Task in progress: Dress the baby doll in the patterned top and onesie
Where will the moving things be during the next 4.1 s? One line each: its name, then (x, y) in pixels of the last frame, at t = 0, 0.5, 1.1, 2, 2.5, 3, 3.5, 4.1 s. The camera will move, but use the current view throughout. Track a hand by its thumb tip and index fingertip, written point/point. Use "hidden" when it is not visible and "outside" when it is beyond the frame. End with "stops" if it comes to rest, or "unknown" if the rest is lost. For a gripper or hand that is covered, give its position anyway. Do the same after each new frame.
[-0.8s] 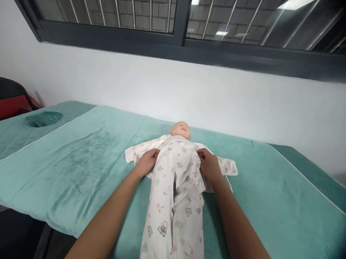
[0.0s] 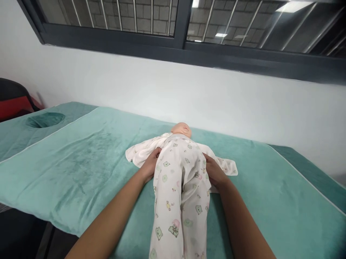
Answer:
white patterned baby pants: (181, 193) (182, 191) (185, 191) (181, 191) (183, 190) (180, 190) (179, 187) (176, 186)
left hand: (170, 157)/(169, 155) (170, 153)/(169, 152) (171, 157)/(173, 153) (170, 160)/(171, 157) (172, 157)/(172, 147) (170, 155)/(170, 147) (168, 153)/(171, 151) (163, 146)/(169, 148)
right hand: (195, 162)/(192, 156) (198, 156)/(197, 158) (193, 163)/(190, 154) (193, 166)/(188, 162) unknown

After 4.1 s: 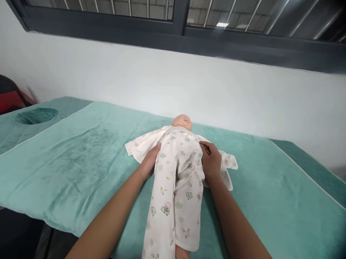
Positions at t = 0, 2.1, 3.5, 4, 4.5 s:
white patterned baby pants: (176, 183) (174, 191) (177, 193) (176, 201) (176, 201)
white patterned baby top: (181, 147) (181, 147) (181, 147) (181, 147) (180, 156)
left hand: (162, 142)/(169, 145) (154, 148)/(157, 147) (166, 167)/(164, 171) (151, 193)/(155, 198) (138, 158)/(137, 157)
right hand: (202, 145)/(199, 143) (206, 248)/(201, 247) (184, 185)/(180, 173) (216, 212)/(196, 203) (222, 178)/(229, 185)

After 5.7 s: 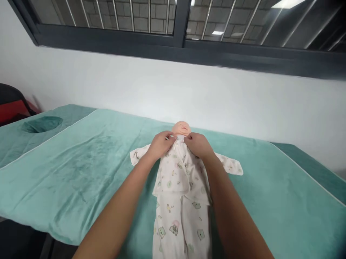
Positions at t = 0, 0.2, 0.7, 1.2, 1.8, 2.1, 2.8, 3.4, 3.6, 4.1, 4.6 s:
left hand: (177, 138)/(176, 138) (182, 138)/(180, 141) (185, 130)/(184, 135) (186, 136)/(186, 136) (187, 135)/(186, 138) (188, 136)/(188, 139) (185, 138)/(186, 135) (185, 138)/(187, 140) (185, 137)/(186, 141) (188, 138)/(187, 141) (183, 143)/(185, 138)
right hand: (187, 140)/(189, 145) (185, 140)/(192, 145) (191, 133)/(191, 137) (189, 138)/(190, 139) (189, 140)/(187, 140) (186, 141)/(181, 142) (188, 141)/(185, 138) stops

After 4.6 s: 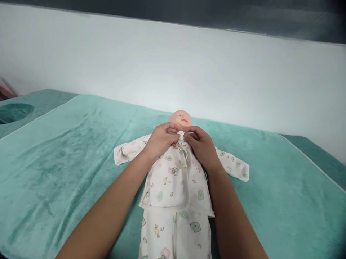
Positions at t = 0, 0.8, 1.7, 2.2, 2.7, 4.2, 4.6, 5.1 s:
left hand: (179, 139)/(182, 131) (180, 137)/(179, 138) (181, 138)/(180, 140) (180, 137)/(177, 140) (183, 139)/(178, 140) (183, 174)/(176, 169) (182, 166)/(179, 162) (181, 161)/(180, 158)
right hand: (184, 135)/(183, 133) (180, 149)/(191, 157) (184, 143)/(184, 142) (183, 144)/(184, 142) (179, 147)/(178, 141) (183, 158)/(190, 170) (183, 163)/(187, 164) (185, 164)/(192, 158)

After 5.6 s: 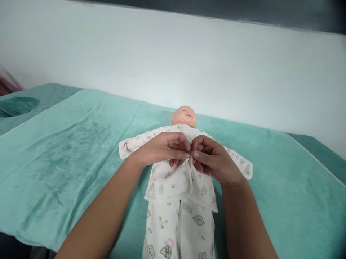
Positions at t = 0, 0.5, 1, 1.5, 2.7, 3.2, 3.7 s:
left hand: (191, 156)/(187, 153) (192, 156)/(186, 151) (186, 156)/(184, 150) (187, 156)/(184, 147) (166, 207)/(171, 197) (164, 212)/(166, 212) (137, 161)/(137, 148)
right hand: (191, 152)/(196, 152) (188, 159)/(192, 150) (187, 160)/(192, 151) (189, 155)/(192, 150) (197, 208)/(198, 205) (196, 212)/(204, 220) (210, 225)/(215, 235)

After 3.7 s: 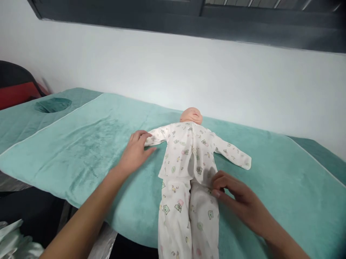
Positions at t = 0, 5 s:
white patterned baby top: (190, 153) (194, 144)
left hand: (154, 147)/(153, 137) (178, 193)/(186, 188)

